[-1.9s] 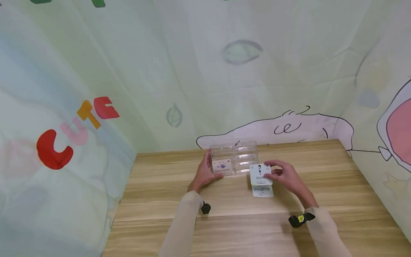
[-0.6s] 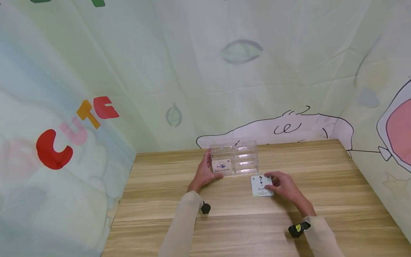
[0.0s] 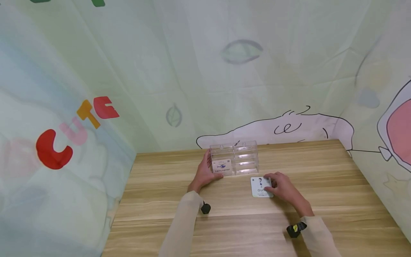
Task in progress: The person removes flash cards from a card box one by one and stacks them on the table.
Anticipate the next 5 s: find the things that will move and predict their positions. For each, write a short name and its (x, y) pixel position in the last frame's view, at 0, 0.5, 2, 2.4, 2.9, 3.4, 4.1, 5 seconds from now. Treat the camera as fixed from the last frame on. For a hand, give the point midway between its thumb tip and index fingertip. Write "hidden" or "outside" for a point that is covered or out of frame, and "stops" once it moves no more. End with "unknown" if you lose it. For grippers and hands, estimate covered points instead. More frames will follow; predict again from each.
right hand: (256, 182) (255, 182) (237, 169) (227, 167) (222, 166) (222, 166) (222, 166) (219, 168)

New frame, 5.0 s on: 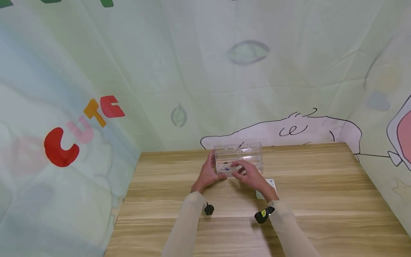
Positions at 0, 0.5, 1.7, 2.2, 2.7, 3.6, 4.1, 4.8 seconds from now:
white 'helicopter' flash card: (225, 169) (226, 167) (237, 165) (248, 165) (260, 168) (267, 184) (266, 186) (265, 188)
right hand: (223, 169) (223, 167) (232, 161) (243, 161) (255, 164) (262, 178) (262, 182) (261, 184)

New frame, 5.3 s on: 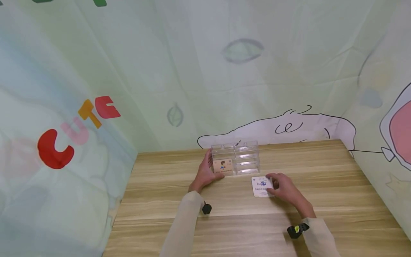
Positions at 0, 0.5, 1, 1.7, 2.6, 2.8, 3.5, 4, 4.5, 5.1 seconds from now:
right hand: (258, 182) (257, 182) (256, 183) (256, 177) (236, 168) (231, 168) (223, 166) stops

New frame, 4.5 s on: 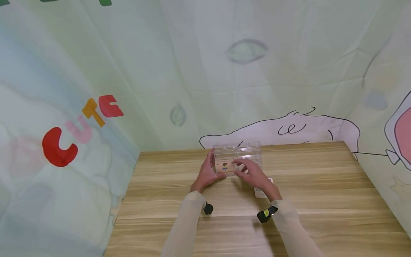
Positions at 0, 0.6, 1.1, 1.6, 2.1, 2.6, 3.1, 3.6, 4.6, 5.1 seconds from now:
orange flash card with child in blue: (225, 167) (224, 167) (225, 168) (225, 168) (229, 165) (233, 166) (243, 164) (257, 169) (266, 184) (265, 186)
right hand: (225, 166) (224, 168) (222, 169) (223, 167) (224, 165) (227, 163) (237, 160) (250, 166) (261, 179) (260, 182)

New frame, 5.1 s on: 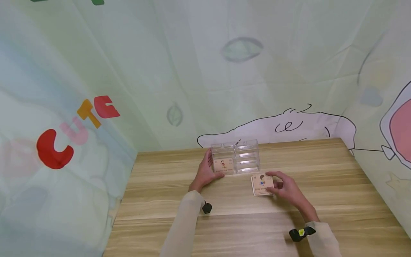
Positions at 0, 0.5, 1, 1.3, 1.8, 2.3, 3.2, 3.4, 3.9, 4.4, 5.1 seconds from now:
right hand: (258, 180) (257, 181) (256, 182) (255, 182) (256, 182) (255, 182) (255, 183) (255, 180) (249, 170) (232, 165) (222, 165)

